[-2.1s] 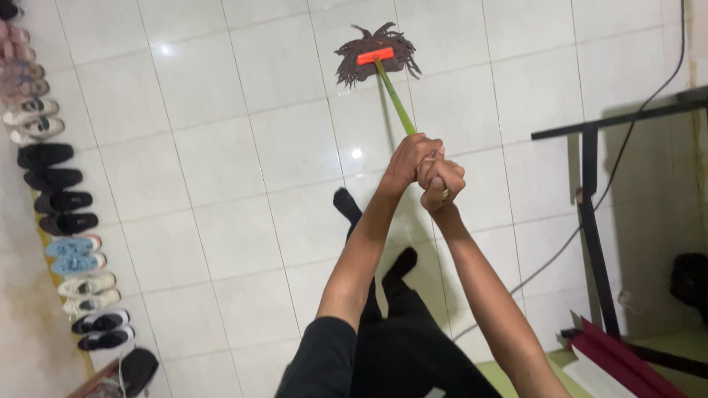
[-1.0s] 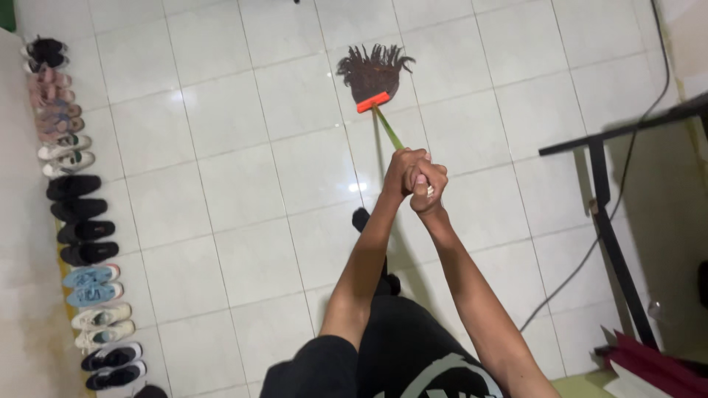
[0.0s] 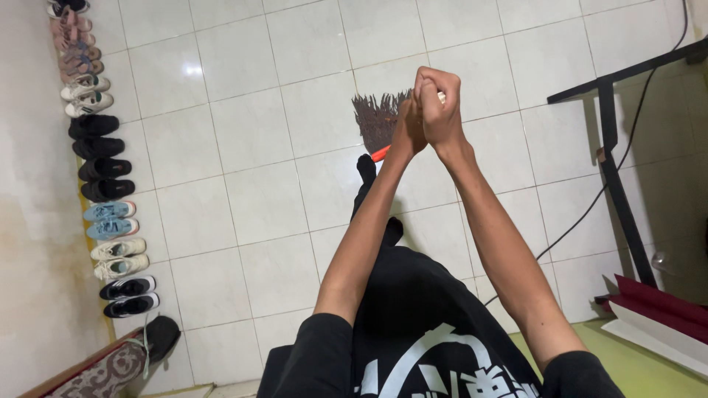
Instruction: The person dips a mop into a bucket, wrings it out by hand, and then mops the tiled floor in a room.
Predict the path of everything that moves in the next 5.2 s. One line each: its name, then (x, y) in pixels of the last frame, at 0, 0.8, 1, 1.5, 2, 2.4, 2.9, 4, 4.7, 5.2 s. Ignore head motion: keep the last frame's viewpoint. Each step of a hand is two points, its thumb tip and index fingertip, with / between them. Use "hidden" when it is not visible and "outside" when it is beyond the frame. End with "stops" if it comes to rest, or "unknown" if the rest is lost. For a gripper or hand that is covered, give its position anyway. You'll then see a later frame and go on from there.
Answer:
string mop with green handle and orange clamp: (382, 148) (384, 122) (395, 141) (413, 148) (413, 110) (411, 59) (393, 24) outside outside (430, 36)
left hand: (436, 108)/(428, 106) (434, 118)/(427, 107) (444, 132)/(434, 132) (466, 154)/(456, 156) (463, 145)/(451, 148) (464, 124)/(449, 129) (440, 87)/(425, 91) (442, 31)/(437, 28) (454, 36)/(445, 34) (493, 70)/(490, 71)
right hand: (427, 82)/(428, 104) (419, 101)/(420, 116) (437, 120)/(436, 139) (469, 142)/(468, 161) (456, 142)/(454, 155) (463, 127)/(462, 142) (432, 80)/(431, 97) (444, 1)/(435, 28) outside/(447, 17) (522, 13)/(510, 33)

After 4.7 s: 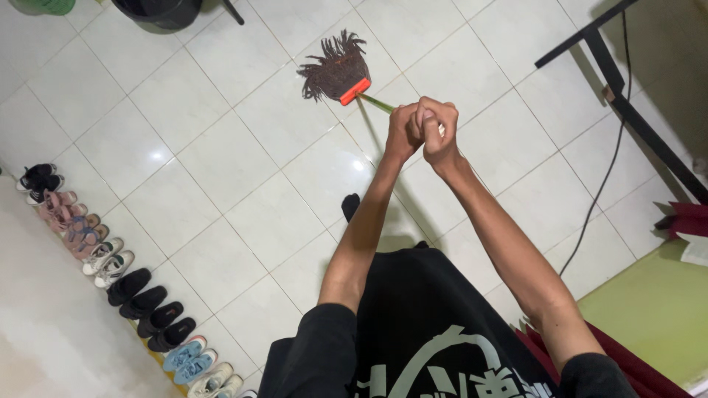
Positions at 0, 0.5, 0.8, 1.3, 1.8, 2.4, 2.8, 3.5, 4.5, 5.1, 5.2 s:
string mop with green handle and orange clamp: (357, 93) (414, 143) (450, 171) (453, 193) (429, 192) (452, 231) (487, 276) (506, 333) (480, 272) (471, 209) (473, 202)
left hand: (431, 121)/(421, 122) (484, 133)/(481, 133) (487, 152)/(501, 111) (540, 160)/(543, 161) (412, 77)/(396, 84) (414, 132)/(403, 134) (455, 212)/(448, 204) (450, 320)/(453, 308) (416, 231)/(395, 220) (416, 156)/(387, 140) (423, 150)/(393, 133)
right hand: (426, 113)/(427, 132) (505, 111)/(502, 130) (514, 114)/(515, 133) (452, 154)/(462, 140) (367, 130)/(371, 130) (388, 168)/(390, 171) (429, 219)/(430, 220) (454, 304)/(455, 306) (410, 226)/(417, 223) (399, 151)/(404, 148) (404, 149)/(409, 143)

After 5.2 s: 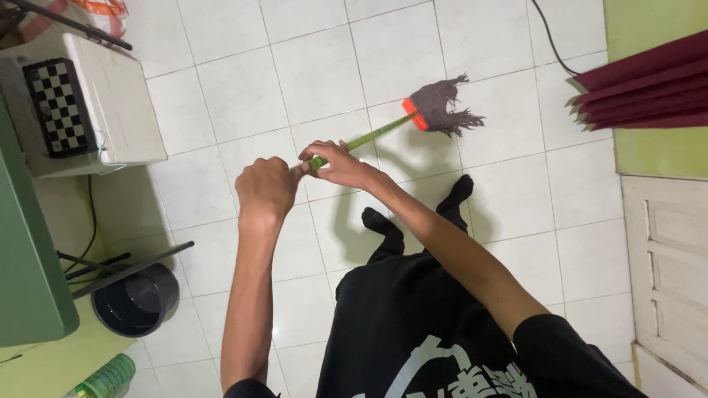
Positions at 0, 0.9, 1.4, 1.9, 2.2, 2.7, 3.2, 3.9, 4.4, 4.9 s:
string mop with green handle and orange clamp: (389, 127) (465, 122) (563, 133) (505, 115) (463, 107) (405, 98) (416, 110) (433, 130) (486, 143) (458, 134)
left hand: (307, 168)/(280, 192) (349, 110)/(360, 138) (518, 152)/(511, 160) (447, 152)/(449, 158) (402, 159)/(405, 156) (329, 133)/(347, 134) (350, 128)/(353, 130) (361, 129)/(366, 129) (430, 173)/(437, 177) (383, 175)/(395, 184)
right hand: (310, 173)/(307, 164) (394, 153)/(396, 148) (502, 167)/(506, 158) (446, 151)/(448, 145) (413, 157)/(412, 150) (364, 140)/(364, 135) (362, 144)/(366, 140) (381, 152)/(385, 144) (432, 176)/(433, 167) (396, 171)/(400, 162)

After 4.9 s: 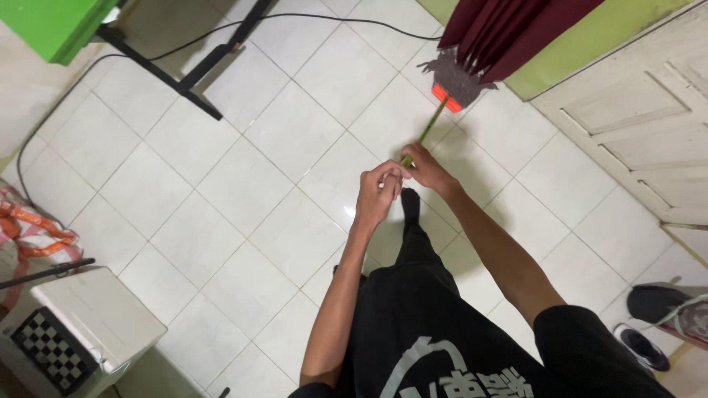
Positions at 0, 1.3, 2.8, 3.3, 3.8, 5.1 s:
string mop with green handle and orange clamp: (440, 107) (421, 157) (409, 105) (358, 142) (300, 174) (423, 110)
left hand: (395, 178)/(409, 179) (382, 212)/(393, 212) (411, 182)/(411, 180) (331, 195)/(331, 207) (233, 214)/(248, 241) (401, 185)/(407, 205)
right hand: (406, 169)/(405, 160) (396, 206)/(393, 199) (401, 154)/(400, 133) (346, 189)/(347, 173) (280, 214)/(275, 194) (405, 167)/(408, 169)

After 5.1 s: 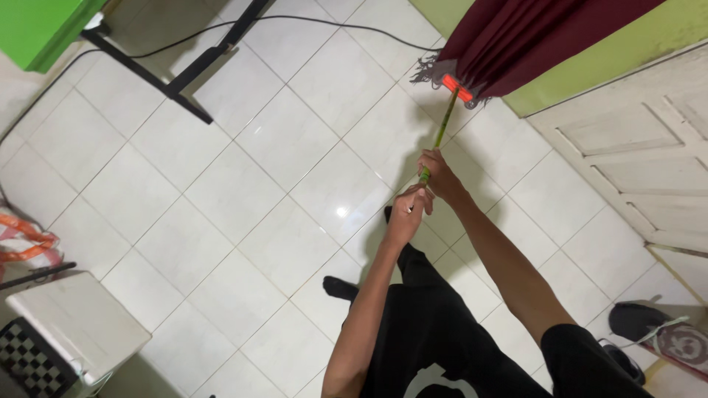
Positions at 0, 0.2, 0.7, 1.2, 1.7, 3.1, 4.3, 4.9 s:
string mop with green handle and orange clamp: (449, 111) (452, 108) (440, 109) (371, 135) (405, 118) (508, 18) (438, 157) (382, 195)
left hand: (421, 188)/(425, 209) (421, 186)/(427, 201) (378, 174)/(378, 200) (290, 197)/(302, 225) (368, 210)/(374, 202) (470, 82)/(488, 85) (407, 159)/(429, 187) (349, 203)/(371, 220)
right hand: (420, 168)/(423, 170) (420, 165)/(421, 163) (385, 163)/(393, 162) (328, 187)/(331, 183) (379, 190)/(377, 185) (470, 97)/(480, 89) (401, 181)/(396, 177) (353, 223)/(355, 223)

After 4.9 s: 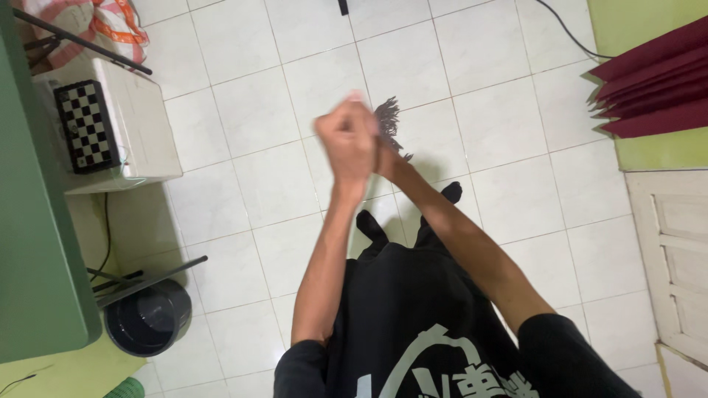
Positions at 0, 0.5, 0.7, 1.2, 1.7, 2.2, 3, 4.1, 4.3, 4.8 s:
string mop with green handle and orange clamp: (387, 127) (397, 120) (408, 118) (412, 117) (419, 109) (495, 117) (555, 77) (586, 89) (562, 101) (529, 122)
left hand: (358, 96)/(370, 127) (340, 71)/(354, 101) (346, 59)/(348, 95) (305, 70)/(320, 92) (290, 87)/(308, 109) (413, 141)/(407, 152) (482, 101)/(471, 113) (515, 80)/(517, 116) (496, 84)/(494, 121) (459, 91)/(467, 128)
right hand: (346, 153)/(348, 154) (345, 130)/(351, 135) (350, 129)/(358, 132) (342, 135)/(349, 136) (345, 140)/(351, 135) (419, 163)/(421, 152) (469, 126)/(471, 117) (505, 121)/(507, 127) (486, 128)/(489, 137) (465, 141)/(462, 142)

